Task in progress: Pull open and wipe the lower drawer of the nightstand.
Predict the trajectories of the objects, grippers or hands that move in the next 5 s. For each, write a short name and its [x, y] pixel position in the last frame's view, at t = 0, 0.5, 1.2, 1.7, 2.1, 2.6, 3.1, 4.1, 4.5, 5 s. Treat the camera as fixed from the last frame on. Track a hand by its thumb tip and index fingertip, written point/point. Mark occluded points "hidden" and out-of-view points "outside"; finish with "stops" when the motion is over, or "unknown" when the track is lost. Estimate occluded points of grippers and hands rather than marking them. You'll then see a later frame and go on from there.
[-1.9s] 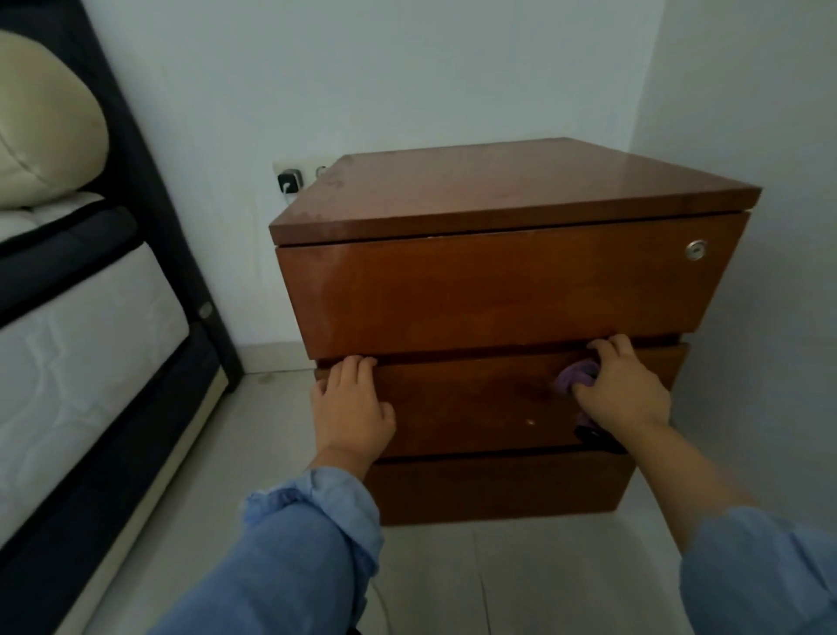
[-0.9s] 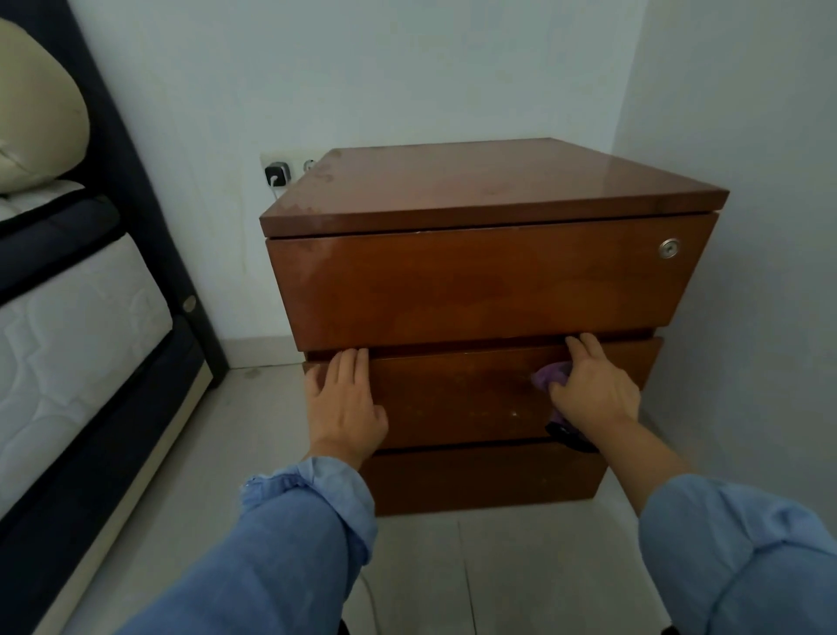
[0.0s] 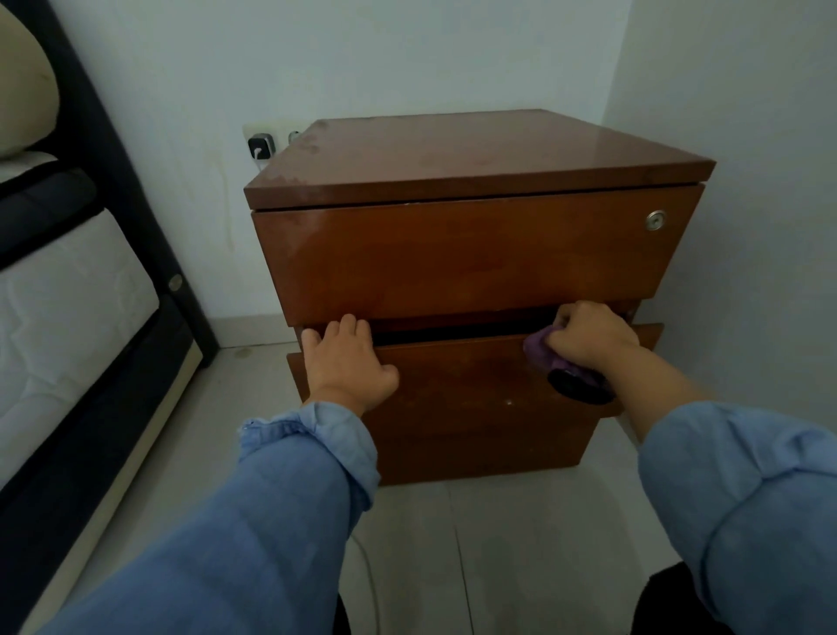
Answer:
purple rag with black trim: [555, 357] [605, 347] [695, 313] [577, 350] [559, 350] [440, 359] [287, 371] [616, 371] [615, 367] [594, 324]
brown wooden drawer: [471, 385] [478, 409] [473, 408] [475, 405] [481, 407] [477, 409] [476, 411] [474, 391] [465, 371] [460, 367]
left hand: [390, 358]/[369, 337] [414, 379]/[395, 345] [465, 428]/[442, 344] [466, 427]/[439, 343] [352, 415]/[307, 347] [330, 421]/[289, 371] [304, 422]/[297, 375] [388, 424]/[392, 352] [391, 430]/[390, 350] [401, 414]/[391, 348]
right hand: [558, 331]/[554, 337] [612, 342]/[598, 334] [665, 315]/[661, 322] [572, 375]/[584, 343] [552, 376]/[568, 338] [437, 386]/[453, 341] [274, 386]/[291, 367] [623, 364]/[628, 351] [624, 369]/[631, 351] [601, 320]/[631, 313]

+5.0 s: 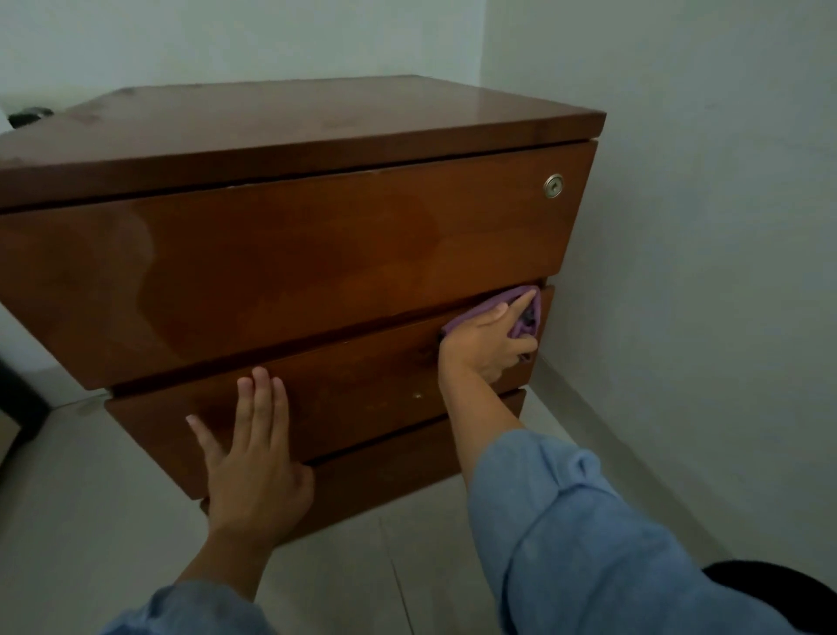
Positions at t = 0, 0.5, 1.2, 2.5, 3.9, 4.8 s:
purple rag with black trim: [504, 312] [434, 409] [471, 369] [412, 347] [264, 441] [239, 479]
left hand: [296, 464]/[269, 383] [315, 453]/[271, 381] [291, 446]/[269, 377] [200, 451]/[118, 426] [91, 455]/[132, 425] [158, 499]/[200, 479]
right hand: [510, 306]/[538, 293] [446, 396]/[457, 395] [473, 372]/[502, 365] [409, 364]/[391, 349] [273, 473]/[237, 471] [241, 527]/[217, 513]

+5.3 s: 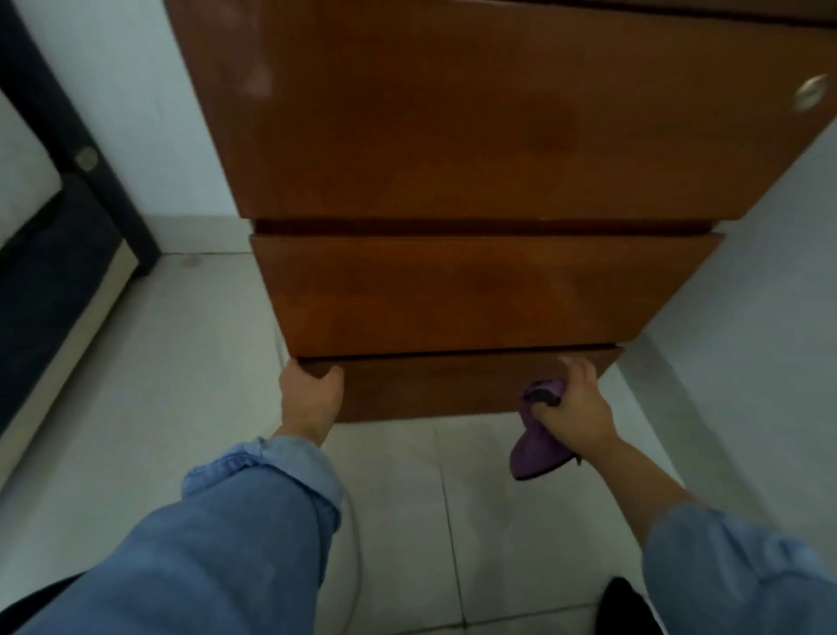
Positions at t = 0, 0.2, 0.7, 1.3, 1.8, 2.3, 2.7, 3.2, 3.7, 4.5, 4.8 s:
purple rag with black trim: [539, 435] [578, 416] [569, 412] [573, 413] [565, 425] [574, 416] [585, 417] [568, 400] [577, 401] [564, 380] [611, 402]
brown wooden drawer: [451, 385] [462, 381] [465, 373] [468, 373] [469, 372] [469, 381] [469, 390] [485, 404] [547, 405] [816, 519] [816, 519]
left hand: [342, 371]/[321, 357] [349, 369]/[317, 362] [332, 364]/[297, 358] [324, 363]/[289, 354] [330, 361]/[301, 356] [322, 363]/[294, 357] [310, 366]/[295, 360] [381, 404]/[347, 366] [472, 386]/[466, 355] [559, 329]/[570, 337] [624, 367]/[637, 383]
right hand: [533, 402]/[556, 360] [568, 382]/[590, 346] [567, 382]/[583, 347] [571, 381]/[582, 351] [563, 385]/[579, 356] [570, 373]/[583, 358] [575, 370]/[582, 365] [590, 391]/[577, 382] [625, 383]/[573, 373] [588, 403]/[569, 387] [620, 387]/[547, 389]

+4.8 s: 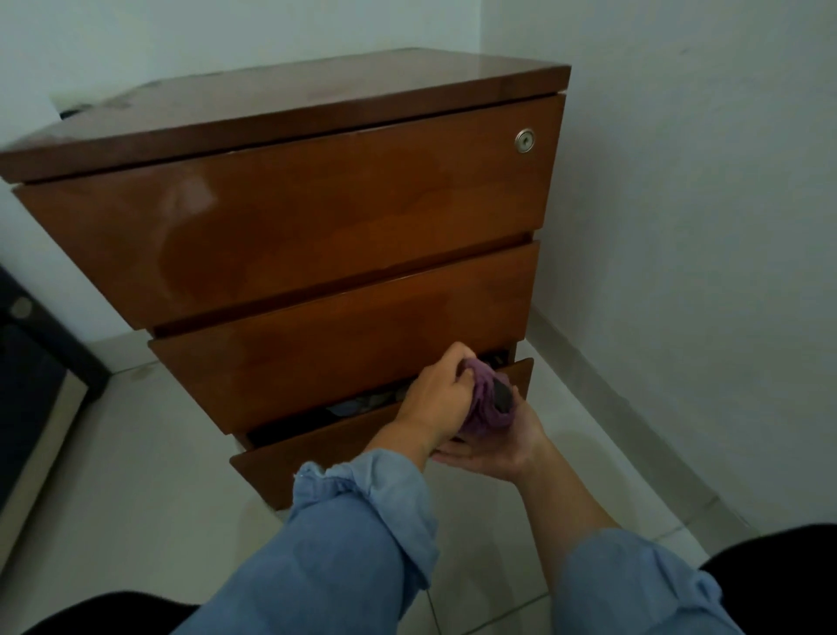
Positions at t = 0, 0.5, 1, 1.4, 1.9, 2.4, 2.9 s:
purple rag with black trim: [485, 397] [508, 385] [467, 413] [454, 431] [371, 450] [331, 470] [260, 533]
brown wooden drawer: [373, 432] [393, 422] [392, 419] [384, 429] [385, 432] [383, 436] [390, 425]
left hand: [474, 365]/[483, 376] [407, 418]/[401, 384] [405, 469]/[379, 402] [361, 460]/[338, 404] [315, 479]/[283, 429] [229, 470]/[233, 471] [205, 492]/[209, 491]
right hand: [499, 382]/[447, 401] [522, 355]/[507, 356] [468, 384]/[471, 366] [451, 431]/[438, 373] [371, 454]/[372, 399] [330, 470]/[330, 414] [254, 520]/[231, 480]

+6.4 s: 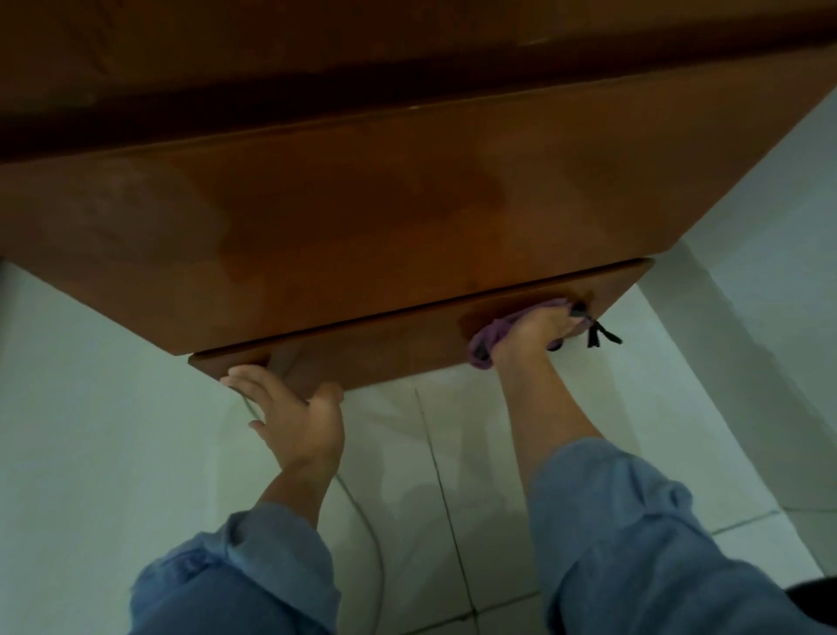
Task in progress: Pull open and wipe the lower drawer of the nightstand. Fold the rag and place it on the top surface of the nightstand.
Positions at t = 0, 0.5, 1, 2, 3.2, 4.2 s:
purple rag with black trim: hidden [376, 363] [385, 348] outside hidden hidden
left hand: [332, 383]/[238, 362] [202, 383]/[215, 354] [152, 383]/[186, 358] outside unknown

